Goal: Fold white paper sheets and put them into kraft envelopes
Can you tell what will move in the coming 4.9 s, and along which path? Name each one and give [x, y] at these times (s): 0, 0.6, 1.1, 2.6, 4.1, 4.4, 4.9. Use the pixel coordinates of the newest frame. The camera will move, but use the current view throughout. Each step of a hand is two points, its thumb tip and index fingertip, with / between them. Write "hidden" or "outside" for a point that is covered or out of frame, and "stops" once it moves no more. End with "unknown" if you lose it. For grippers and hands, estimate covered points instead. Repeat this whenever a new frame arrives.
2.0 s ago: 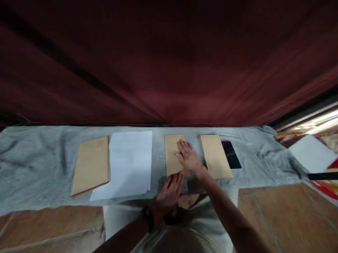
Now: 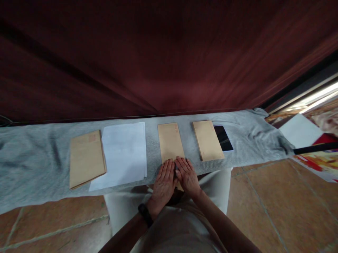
left hand: [174, 177]/[173, 163] [171, 170]/[172, 162] [173, 159]/[175, 155] [175, 178]/[179, 164] [180, 148]/[175, 136] [173, 143]/[167, 133] [180, 175]/[179, 160]
right hand: [177, 171]/[175, 161] [186, 161]/[185, 153] [186, 153]/[182, 151] [179, 176]/[175, 164] stops

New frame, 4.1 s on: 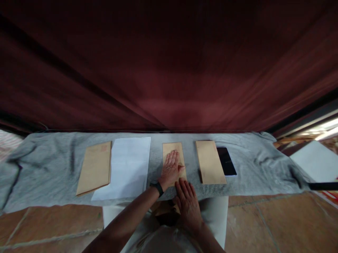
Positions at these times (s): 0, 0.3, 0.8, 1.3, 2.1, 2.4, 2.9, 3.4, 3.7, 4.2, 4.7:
left hand: [181, 166]/[178, 153] [175, 161]/[170, 149] [179, 196]/[178, 179] [176, 201]/[177, 185] [171, 201]/[168, 184] [167, 199]/[168, 184] [174, 200]/[178, 185] [167, 193]/[167, 181] [169, 182]/[164, 170] [176, 185]/[174, 185] [178, 187]/[178, 186]
right hand: [177, 197]/[176, 183] [178, 196]/[176, 183] [178, 197]/[177, 183] [180, 196]/[181, 183] [184, 196]/[183, 183] [173, 198]/[172, 185] [179, 197]/[176, 183] [182, 196]/[180, 183] [182, 195]/[180, 182] [178, 189]/[174, 180] [182, 182]/[181, 187]

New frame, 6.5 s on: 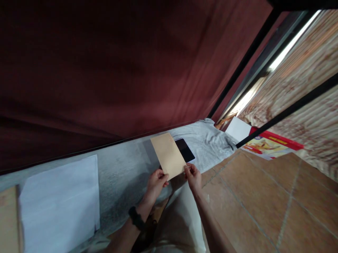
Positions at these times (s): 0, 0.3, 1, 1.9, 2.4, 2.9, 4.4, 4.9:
white paper sheet: [61, 204] [61, 204] [61, 204] [61, 204] [61, 204] [61, 204] [68, 212] [78, 214]
left hand: [170, 175]/[167, 176] [170, 174]/[168, 174] [172, 175]/[167, 174] [161, 158]/[160, 157] unknown
right hand: [186, 166]/[185, 165] [187, 166]/[186, 166] [187, 167]/[185, 167] [191, 159]/[188, 158] [181, 152]/[178, 155] [181, 153]/[178, 155] [145, 199]/[140, 187] [145, 198]/[141, 187]

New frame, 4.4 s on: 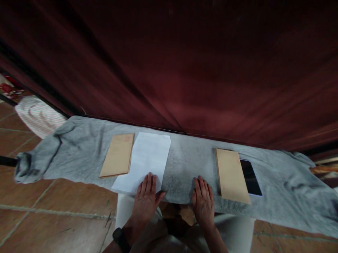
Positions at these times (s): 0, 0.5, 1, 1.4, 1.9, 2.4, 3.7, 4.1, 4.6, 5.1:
white paper sheet: [149, 163] [151, 168] [183, 173] [185, 169] [188, 166] stops
left hand: [163, 193]/[156, 177] [152, 197]/[164, 183] [201, 200]/[204, 187] [199, 194]/[205, 185] [192, 198]/[198, 186] [185, 193]/[197, 186] [188, 157]/[186, 147] [188, 157]/[185, 147] [186, 151]/[181, 142] [186, 199]/[189, 184]
right hand: [195, 193]/[196, 180] [196, 192]/[195, 181] [207, 184]/[205, 177] [208, 182]/[204, 177] [210, 184]/[206, 178] [203, 183]/[200, 174] [192, 151]/[193, 144] [194, 158]/[195, 150] [191, 186]/[194, 174] [192, 187]/[194, 174]

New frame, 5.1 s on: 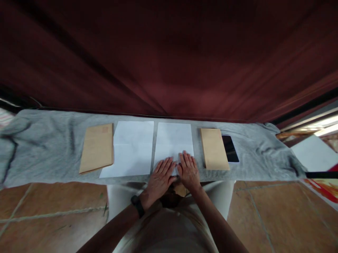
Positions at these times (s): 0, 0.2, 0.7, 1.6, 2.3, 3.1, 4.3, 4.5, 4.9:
left hand: [174, 178]/[176, 164] [166, 179]/[167, 165] [173, 181]/[176, 168] [172, 174]/[176, 167] [175, 161]/[174, 150] [174, 156]/[169, 145] [179, 163]/[177, 151] [178, 163]/[178, 152] [171, 162]/[170, 150]
right hand: [179, 166]/[180, 155] [182, 168]/[183, 156] [175, 174]/[174, 162] [185, 172]/[181, 162] [181, 163]/[181, 153] [179, 149]/[179, 140] [183, 164]/[183, 153] [184, 166]/[184, 156] [184, 166]/[184, 155]

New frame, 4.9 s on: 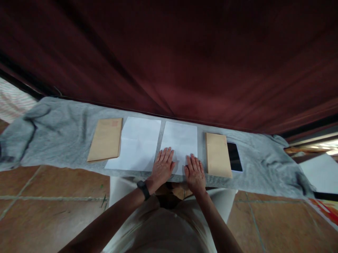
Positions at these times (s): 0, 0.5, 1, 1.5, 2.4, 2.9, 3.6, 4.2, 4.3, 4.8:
left hand: [174, 161]/[175, 150] [164, 136]/[163, 128] [163, 138]/[163, 128] [180, 167]/[183, 155] [175, 186]/[179, 168] [168, 187]/[175, 170] [167, 179]/[175, 173] [167, 176]/[173, 165] [167, 174]/[172, 164] [158, 172]/[162, 169]
right hand: [186, 168]/[187, 157] [186, 168]/[187, 157] [186, 168]/[187, 158] [186, 169]/[186, 158] [183, 179]/[186, 165] [188, 184]/[190, 169] [196, 180]/[190, 170] [197, 176]/[190, 169] [198, 175]/[190, 169] [194, 179]/[190, 176]

